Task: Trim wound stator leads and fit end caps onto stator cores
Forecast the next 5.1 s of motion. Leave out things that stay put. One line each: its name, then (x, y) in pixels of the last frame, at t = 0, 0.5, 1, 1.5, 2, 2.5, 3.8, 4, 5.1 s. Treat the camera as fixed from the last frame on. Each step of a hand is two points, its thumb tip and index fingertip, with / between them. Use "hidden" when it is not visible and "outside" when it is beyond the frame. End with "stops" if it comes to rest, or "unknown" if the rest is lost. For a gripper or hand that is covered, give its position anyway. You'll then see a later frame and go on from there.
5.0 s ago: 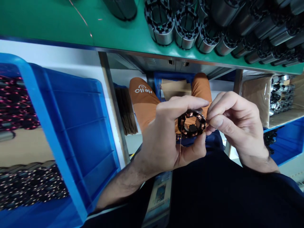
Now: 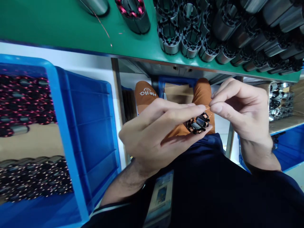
copper-wound stator: (198, 122) (190, 111) (188, 114) (187, 119) (187, 116) (187, 120) (204, 130) (195, 126) (199, 126)
left hand: (206, 137)/(200, 106) (206, 132)/(191, 98) (217, 126)/(198, 105) (200, 116)/(194, 107) (206, 117)/(192, 107) (200, 118)/(198, 113) (196, 136)/(200, 132) (201, 132)/(204, 119) (200, 129)/(205, 117)
right hand: (201, 117)/(212, 106) (194, 123)/(199, 120) (207, 104)/(208, 104) (205, 103)/(207, 103) (189, 113)/(189, 106) (192, 118)/(192, 116) (206, 147)/(211, 143) (209, 122)/(238, 122) (210, 124)/(228, 128)

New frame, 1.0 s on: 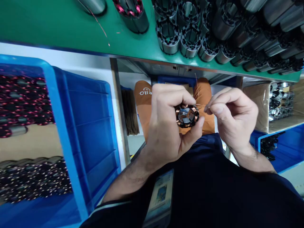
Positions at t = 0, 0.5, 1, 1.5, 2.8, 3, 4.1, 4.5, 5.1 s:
copper-wound stator: (187, 115) (187, 120) (186, 117) (186, 121) (203, 130) (194, 127) (198, 127) (203, 127) outside
left hand: (217, 127)/(198, 105) (200, 116)/(194, 108) (206, 118)/(191, 107) (199, 119)/(198, 113) (195, 137)/(200, 133) (201, 133)/(204, 120) (200, 130)/(205, 118) (202, 130)/(211, 136) (56, 20)/(50, 23)
right hand: (207, 105)/(208, 105) (204, 104)/(207, 103) (189, 113)/(189, 107) (191, 119)/(192, 117) (206, 148)/(211, 144) (208, 123)/(238, 123) (210, 124)/(228, 129) (214, 143)/(219, 140) unknown

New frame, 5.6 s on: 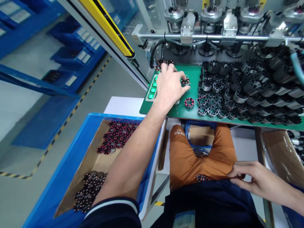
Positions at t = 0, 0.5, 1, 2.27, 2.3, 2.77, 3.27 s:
copper-wound stator: (185, 82) (232, 152) (227, 147) (225, 149) (226, 149) (221, 153) (215, 148)
left hand: (190, 85)/(183, 81) (228, 157)/(238, 143) (217, 153)/(224, 156) (217, 146)/(216, 150) (214, 144)/(213, 148) (231, 173)/(225, 141) (225, 154)/(215, 140)
right hand: (230, 178)/(233, 183) (240, 152)/(226, 130) (228, 145)/(216, 133) (223, 160)/(222, 135) (225, 160)/(224, 134) (218, 167)/(216, 139) (226, 149)/(226, 144)

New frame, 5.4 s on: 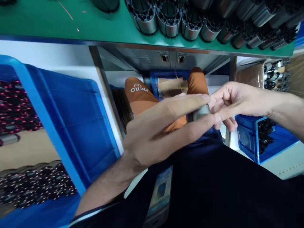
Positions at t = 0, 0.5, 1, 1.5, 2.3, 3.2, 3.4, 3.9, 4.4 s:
copper-wound stator: (200, 113) (196, 114) (209, 121) (214, 125) (217, 124) (163, 112) (141, 105) (139, 101) (155, 102)
blue-handled wire cutters: hidden hidden hidden hidden hidden hidden outside (185, 106) (191, 108)
left hand: (197, 125)/(209, 124) (205, 124)/(209, 110) (211, 126)/(219, 114) (213, 128)/(225, 119) (217, 122)/(221, 113) (167, 113)/(167, 118) (150, 105)/(147, 112) (164, 98)/(145, 106) (172, 98)/(161, 106)

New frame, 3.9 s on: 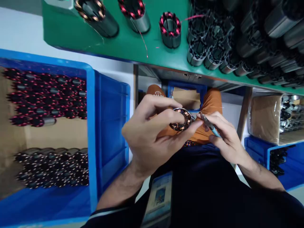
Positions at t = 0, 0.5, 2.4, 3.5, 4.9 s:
copper-wound stator: (96, 16) (96, 16) (96, 16) (100, 16) (188, 113)
copper-wound stator: (181, 119) (190, 120) (40, 161) hidden hidden
blue-handled wire cutters: (210, 125) (214, 127) (200, 110) (201, 120) (211, 117)
left hand: (199, 119)/(186, 124) (204, 119)/(195, 125) (57, 153)/(55, 153) (131, 28)/(101, 13) (189, 118)/(186, 120)
right hand: (208, 137)/(195, 119) (211, 136)/(199, 117) (201, 119)/(196, 102) (202, 128)/(194, 115) (206, 124)/(200, 104)

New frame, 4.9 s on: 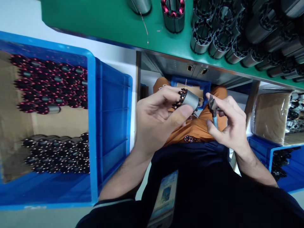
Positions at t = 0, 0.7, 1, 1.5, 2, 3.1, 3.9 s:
copper-wound stator: (189, 101) (197, 100) (179, 91) (38, 131) hidden hidden hidden
red-wound stator: (141, 5) (141, 5) (141, 5) (141, 5) (141, 5) (180, 94) (179, 102)
blue-handled wire cutters: (214, 111) (214, 116) (209, 104) (204, 107) (205, 109) (214, 117) (213, 114)
left hand: (189, 107)/(187, 110) (202, 100)/(197, 109) (179, 90)/(175, 98) (55, 134)/(41, 124) (71, 137)/(69, 119) (197, 106)/(191, 105) (205, 108)/(185, 104)
right hand: (207, 118)/(202, 96) (204, 116)/(204, 95) (205, 114)/(203, 88) (201, 119)/(201, 95) (201, 120)/(198, 101) (212, 126)/(199, 104) (202, 118)/(194, 105)

